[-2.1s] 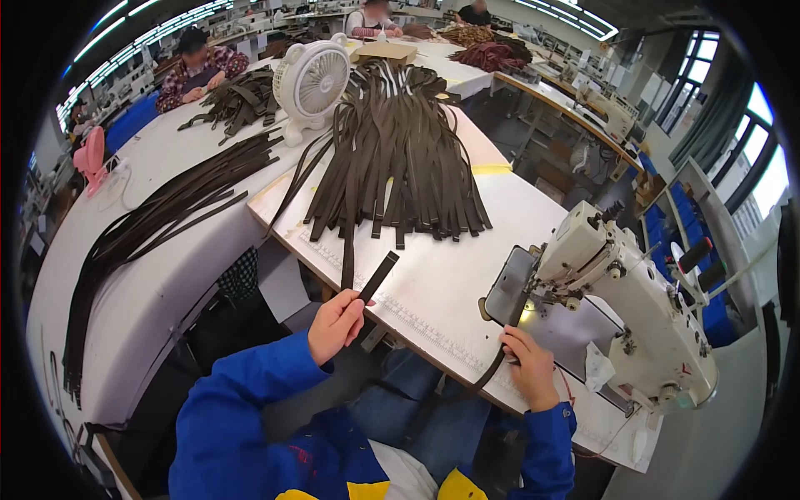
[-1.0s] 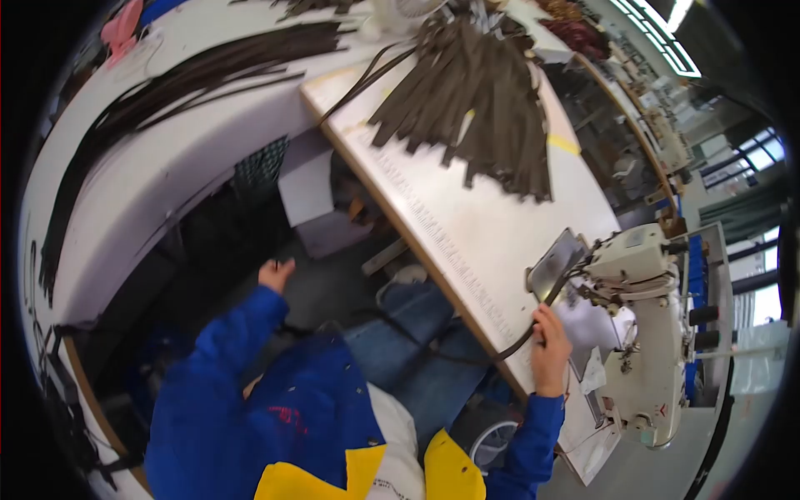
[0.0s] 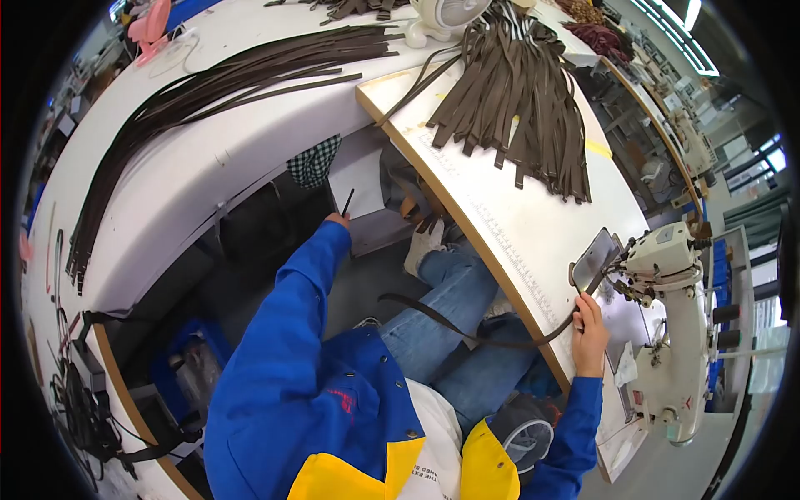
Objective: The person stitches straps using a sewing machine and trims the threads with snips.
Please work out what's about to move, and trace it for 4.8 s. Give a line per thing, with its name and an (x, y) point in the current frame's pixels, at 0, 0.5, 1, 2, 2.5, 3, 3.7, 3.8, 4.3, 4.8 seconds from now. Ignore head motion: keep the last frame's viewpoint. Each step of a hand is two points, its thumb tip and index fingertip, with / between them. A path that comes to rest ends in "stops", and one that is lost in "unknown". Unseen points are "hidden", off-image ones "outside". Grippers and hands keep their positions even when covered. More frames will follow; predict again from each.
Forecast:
dark brown strap: (540, 341) (537, 342) (541, 336) (555, 337) (556, 339) (561, 335) (565, 333) stops
dark brown strap: (348, 203) (384, 213) (371, 312) (503, 303) (534, 287) (537, 308) (548, 308) stops
metal thread snips: (579, 322) (578, 322) (591, 324) (579, 333) (576, 337) stops
left hand: (347, 212)/(341, 227) (383, 223)/(373, 235) (369, 227)/(391, 249) (515, 270)/(543, 257) (561, 255)/(583, 245) (583, 276)/(598, 283) (588, 296)/(593, 291) stops
right hand: (578, 314)/(580, 300) (577, 311)/(578, 298) (592, 326)/(599, 306) (576, 326)/(583, 315) (571, 329)/(579, 317) (574, 330)/(584, 314) (574, 331)/(583, 320) stops

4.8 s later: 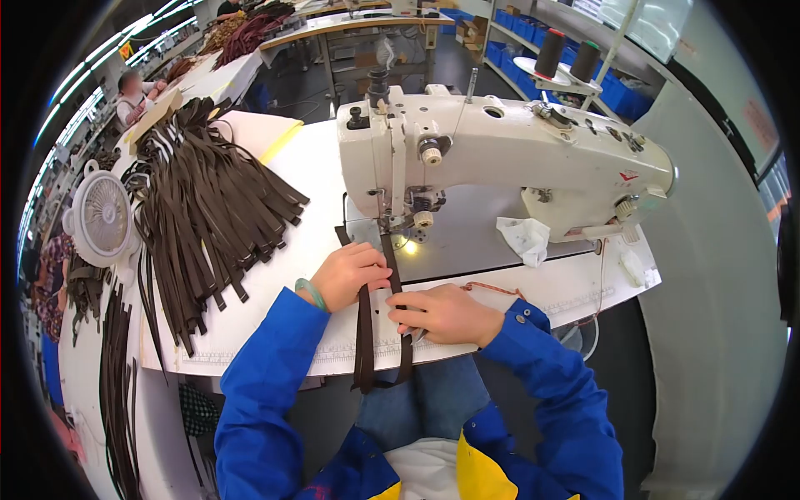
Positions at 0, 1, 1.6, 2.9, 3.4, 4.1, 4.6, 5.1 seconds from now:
dark brown strap: (406, 340) (404, 342) (405, 348) (349, 219) (369, 253) (397, 299) (398, 292) (396, 290)
dark brown strap: (364, 350) (365, 350) (364, 358) hidden hidden (367, 352) (361, 344) (362, 315)
metal thread snips: (419, 335) (417, 334) (417, 336) hidden hidden (430, 271) (448, 266) (448, 266)
right hand: (411, 327)/(402, 319) (411, 327)/(401, 319) (409, 329)/(400, 321) (400, 329)/(382, 326) unknown

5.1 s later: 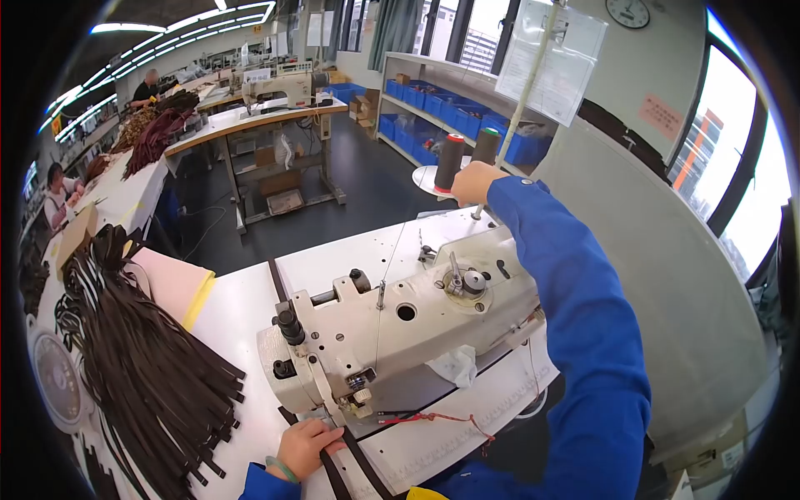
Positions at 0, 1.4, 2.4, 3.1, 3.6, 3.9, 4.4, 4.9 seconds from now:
dark brown strap: (355, 450) (352, 445) (361, 457) (362, 463) (326, 430) (318, 421) (327, 420) (327, 415)
dark brown strap: (335, 477) (340, 491) outside (353, 498) (354, 497) outside stops
metal thread snips: (398, 416) (398, 416) (398, 452) (385, 472) (383, 481) (381, 478) (385, 475) (372, 458)
right hand: (467, 205)/(468, 194) (468, 156)/(470, 151) (393, 454)/(393, 443) (375, 472)/(363, 471) (372, 474)/(355, 481) (372, 474)/(363, 475) (384, 465)/(363, 469) (376, 448)/(358, 448)

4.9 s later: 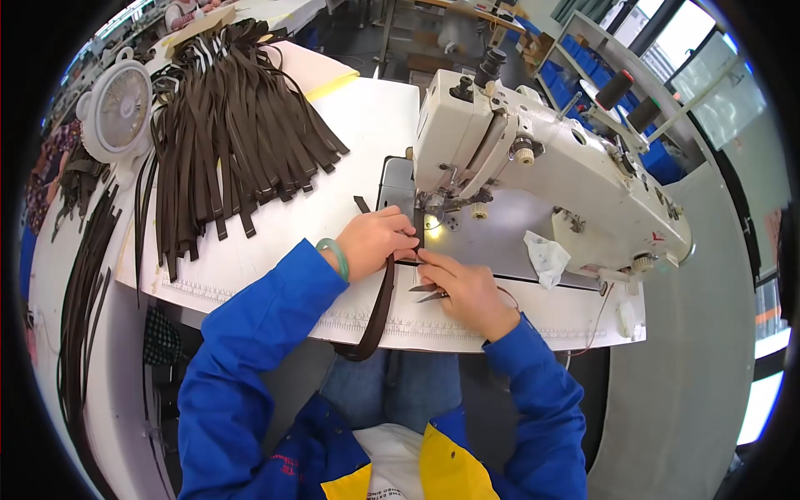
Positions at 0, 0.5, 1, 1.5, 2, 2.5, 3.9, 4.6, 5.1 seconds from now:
dark brown strap: (419, 219) (419, 203) (415, 183) (416, 137) (415, 173) (414, 171) (415, 170) (414, 109) (394, 103)
metal thread snips: (430, 292) (437, 267) (467, 283) (682, 276) (669, 281) (683, 274) (657, 280) (666, 276) (673, 273)
left hand: (409, 256)/(414, 241) (410, 231)/(412, 221) (410, 212)/(415, 195) (409, 214)/(413, 197) (408, 213)/(413, 196) (408, 213)/(414, 195) (410, 213)/(414, 196) (402, 204)/(410, 189) (382, 188)/(396, 159)
right hand: (442, 284)/(427, 270) (438, 258)/(430, 246) (468, 267)/(465, 253) (698, 240)/(693, 240) (692, 249)/(684, 252) (688, 261)/(679, 255) (684, 263)/(675, 259) (694, 245)/(687, 247) (681, 264)/(673, 254)

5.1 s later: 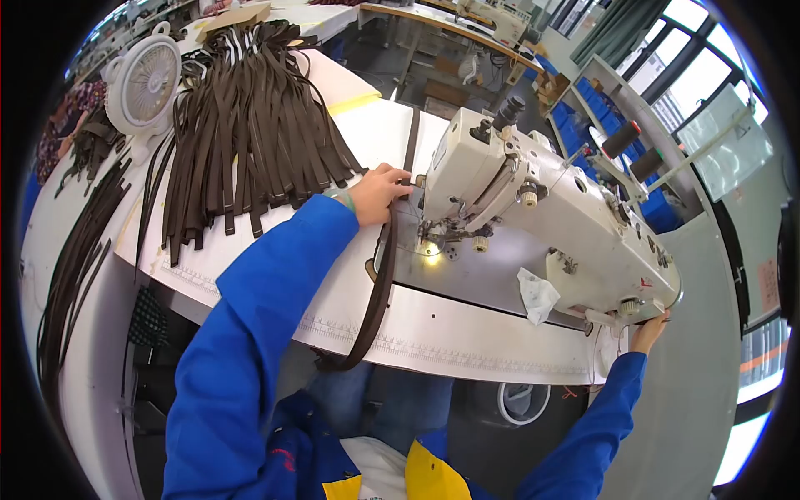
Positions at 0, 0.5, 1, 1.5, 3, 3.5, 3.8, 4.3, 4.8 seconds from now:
dark brown strap: (414, 131) (428, 143) stops
dark brown strap: (366, 337) (374, 352) (372, 355) (371, 355) (372, 317) (375, 312) (375, 303) (373, 347) (377, 356)
left hand: (390, 210)/(407, 184) (400, 269)/(410, 246) (405, 263)/(417, 242) (406, 263)/(417, 242) (404, 260)/(427, 247) (403, 250)/(423, 240) (398, 251)/(416, 242) (410, 261)/(429, 245) (401, 267)/(420, 243)
right hand: (667, 310)/(661, 300) (683, 297)/(676, 294) (678, 300)/(671, 298) (671, 306)/(663, 300) (682, 293)/(677, 296) (682, 294)/(678, 296) stops

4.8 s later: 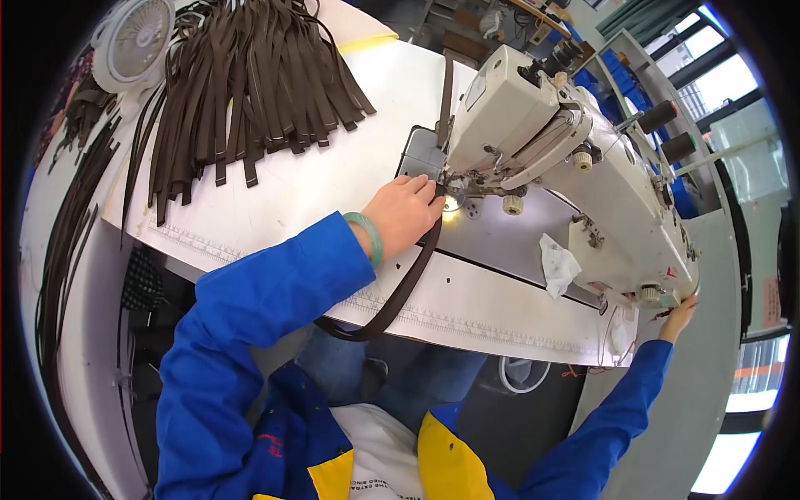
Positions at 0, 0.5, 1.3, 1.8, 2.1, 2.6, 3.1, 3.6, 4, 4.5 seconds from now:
dark brown strap: (448, 85) (448, 85) (448, 85) (448, 85) (452, 80) (457, 75) (437, 71) (222, 15) (46, 256) hidden
dark brown strap: (382, 320) (382, 321) (387, 317) (402, 318) (412, 316) (419, 306) (419, 306) (419, 306) (414, 321) (424, 365)
metal thread snips: (662, 312) (658, 313) (663, 313) (649, 328) (542, 313) (517, 306) (410, 182) (453, 367) (428, 353) (432, 384)
left hand: (415, 223)/(438, 197) (417, 221)/(437, 199) (420, 232)/(430, 223) (414, 240)/(428, 235) (407, 258)/(421, 254) (445, 105)/(438, 97) (407, 149)/(406, 137) (79, 112)/(87, 97) unknown
right hand: (694, 294)/(687, 291) (689, 298)/(682, 293) (690, 294)/(681, 293) (669, 321)/(651, 308) (538, 300)/(536, 293) (522, 296)/(506, 290) (419, 172)/(402, 175) (402, 357)/(415, 381) (403, 343)/(390, 339) (402, 392)/(386, 390)

